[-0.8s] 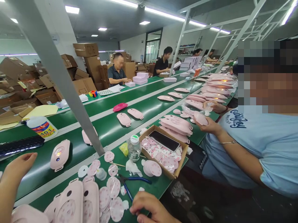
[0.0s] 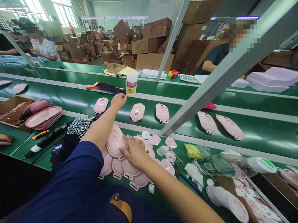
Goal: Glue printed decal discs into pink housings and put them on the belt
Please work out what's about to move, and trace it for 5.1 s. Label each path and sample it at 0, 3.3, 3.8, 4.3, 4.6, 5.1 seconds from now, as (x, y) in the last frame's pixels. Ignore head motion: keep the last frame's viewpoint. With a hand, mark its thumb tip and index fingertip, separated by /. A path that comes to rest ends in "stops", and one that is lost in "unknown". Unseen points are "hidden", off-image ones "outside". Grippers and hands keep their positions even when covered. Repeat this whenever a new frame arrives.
small stack of printed decal discs: hidden hidden hidden (148, 161) (139, 156) (131, 153)
left hand: (128, 98)/(125, 98) (133, 162)/(129, 148) (130, 164)/(131, 149) (153, 166)/(158, 152) (144, 158)/(146, 150) (134, 154)/(137, 146)

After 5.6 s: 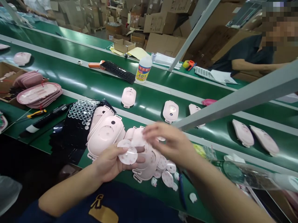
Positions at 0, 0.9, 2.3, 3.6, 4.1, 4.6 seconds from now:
pink housing with printed decal: (141, 144) (141, 144) (141, 144) (144, 147) (145, 147) (147, 140)
small stack of printed decal discs: (128, 153) (111, 140) (107, 147) (178, 187) (175, 188) (171, 190)
left hand: (130, 148)/(136, 142) (113, 134)/(120, 132) (110, 142)/(113, 140) (138, 158)/(139, 148) (148, 160)/(138, 132) (143, 152)/(140, 134)
right hand: (148, 136)/(142, 140) (143, 99)/(133, 98) (139, 98)/(139, 94) (175, 188)/(177, 176) unknown

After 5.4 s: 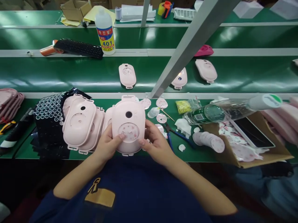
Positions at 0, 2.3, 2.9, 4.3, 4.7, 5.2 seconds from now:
pink housing with printed decal: (129, 126) (137, 143) (128, 126) (116, 126) (120, 127) (119, 129)
small clear glue squeeze bottle: (153, 112) (153, 112) (153, 112) (161, 125) (157, 151) (153, 155)
left hand: (125, 133)/(124, 122) (123, 155)/(131, 150) (125, 137)/(122, 122) (115, 138)/(111, 122) (117, 145)/(114, 129) (116, 148)/(113, 130)

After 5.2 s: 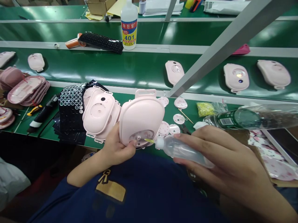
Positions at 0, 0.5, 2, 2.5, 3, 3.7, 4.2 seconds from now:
pink housing with printed decal: (141, 121) (141, 122) (118, 114) hidden hidden (141, 123) (156, 134)
small clear glue squeeze bottle: (183, 151) (186, 152) (170, 108) (172, 108) stops
small white cat-face decal: hidden hidden hidden hidden hidden (269, 156) (159, 138)
left hand: (137, 140)/(136, 121) (137, 141)/(136, 122) (125, 132)/(121, 119) unknown
right hand: (176, 156)/(171, 137) (179, 158)/(173, 141) (166, 111)/(170, 103) (272, 143)/(251, 137) (241, 136)/(243, 132) (267, 149)/(256, 148) (169, 144)/(161, 142)

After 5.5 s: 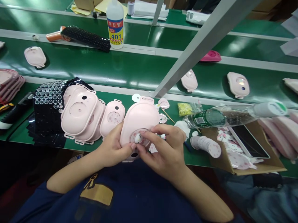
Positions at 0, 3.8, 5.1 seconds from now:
pink housing with printed decal: (139, 129) (121, 125) (146, 134)
small white cat-face decal: (138, 138) (183, 149) (147, 136)
left hand: (136, 142)/(136, 125) (124, 129)/(115, 115) (147, 139)/(143, 126)
right hand: (140, 140)/(143, 135) (181, 149)/(179, 149) (153, 139)/(148, 135)

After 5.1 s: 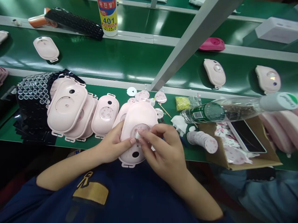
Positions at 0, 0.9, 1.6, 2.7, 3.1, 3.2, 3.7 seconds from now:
pink housing with printed decal: (138, 131) (136, 129) (140, 124) (130, 118) stops
small white cat-face decal: (139, 134) (136, 134) (139, 138) (130, 131) stops
left hand: (138, 137)/(136, 123) (132, 142)/(132, 124) (136, 146)/(134, 122) (135, 132)/(124, 116) (134, 134)/(121, 113) stops
right hand: (145, 137)/(140, 133) (141, 140)/(158, 109) (144, 140)/(160, 111) (127, 145)/(155, 109) (126, 143)/(153, 109) stops

